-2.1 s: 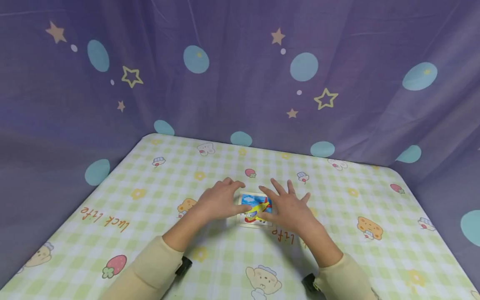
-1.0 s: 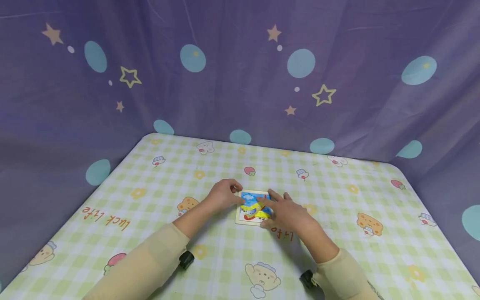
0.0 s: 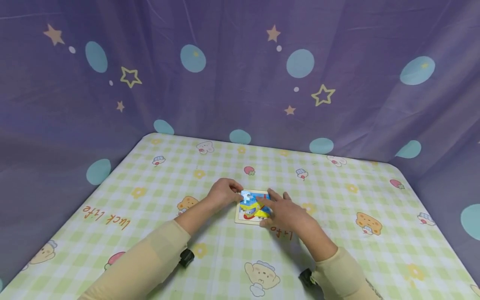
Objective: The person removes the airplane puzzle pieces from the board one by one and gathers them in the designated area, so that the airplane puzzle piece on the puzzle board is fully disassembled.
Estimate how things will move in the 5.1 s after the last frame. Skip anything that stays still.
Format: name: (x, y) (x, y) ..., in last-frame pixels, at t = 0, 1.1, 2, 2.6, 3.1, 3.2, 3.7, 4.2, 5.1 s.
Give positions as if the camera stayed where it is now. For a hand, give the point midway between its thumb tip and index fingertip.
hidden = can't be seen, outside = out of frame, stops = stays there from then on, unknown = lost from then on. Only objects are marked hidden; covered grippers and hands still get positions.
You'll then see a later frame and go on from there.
blue puzzle piece with white cloud: (246, 195) (245, 193) (227, 193) (212, 191) (202, 192) (200, 192) (194, 192) stops
left hand: (237, 195) (236, 189) (219, 187) (205, 186) (195, 186) (193, 186) (187, 186) stops

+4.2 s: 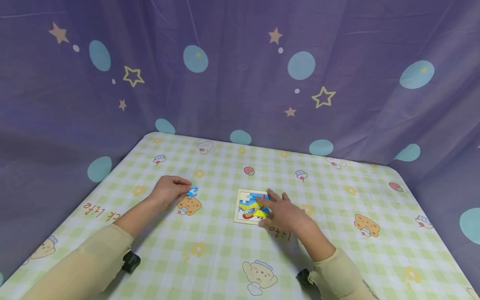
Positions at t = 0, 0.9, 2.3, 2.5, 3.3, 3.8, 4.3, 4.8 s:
left hand: (185, 186) (186, 184) (225, 186) (230, 188) (245, 191) (246, 194) (246, 197) (245, 198)

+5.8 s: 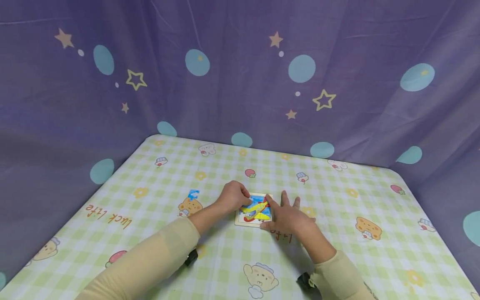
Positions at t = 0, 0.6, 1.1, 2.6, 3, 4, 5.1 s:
blue sky puzzle piece: (256, 199) (256, 199) (256, 197) (245, 193) (236, 193) (217, 194) (210, 194)
left hand: (245, 201) (246, 200) (247, 196) (235, 190) (226, 190) (207, 191) (200, 191)

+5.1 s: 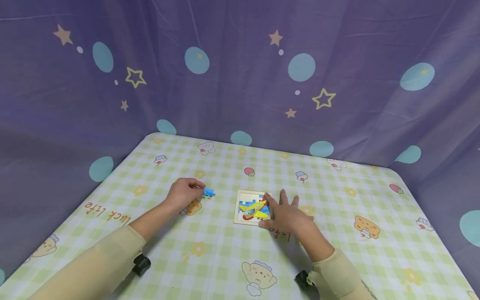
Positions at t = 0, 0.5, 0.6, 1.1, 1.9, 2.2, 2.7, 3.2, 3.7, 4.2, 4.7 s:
left hand: (199, 190) (197, 185) (198, 185) (206, 186) (222, 187) (230, 188) (240, 191) (252, 192) (254, 195) (254, 198) (257, 198)

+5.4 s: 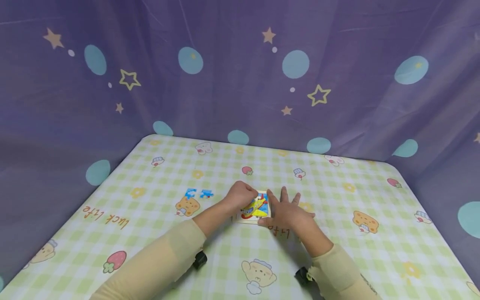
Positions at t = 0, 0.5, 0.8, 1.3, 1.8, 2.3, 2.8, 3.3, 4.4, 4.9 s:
puzzle piece with red airplane tail: (263, 197) (263, 197) (262, 196) (263, 197) (263, 197) (260, 196) (251, 195) (242, 195) (225, 195) (225, 195)
left hand: (251, 195) (251, 194) (252, 193) (254, 196) (254, 195) (252, 194) (243, 192) (234, 192) (216, 192) (216, 193)

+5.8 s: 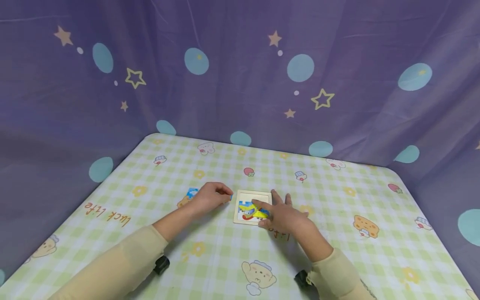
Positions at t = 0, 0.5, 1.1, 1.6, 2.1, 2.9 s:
left hand: (227, 196) (233, 198) (234, 203) (236, 206) (236, 206) (236, 202)

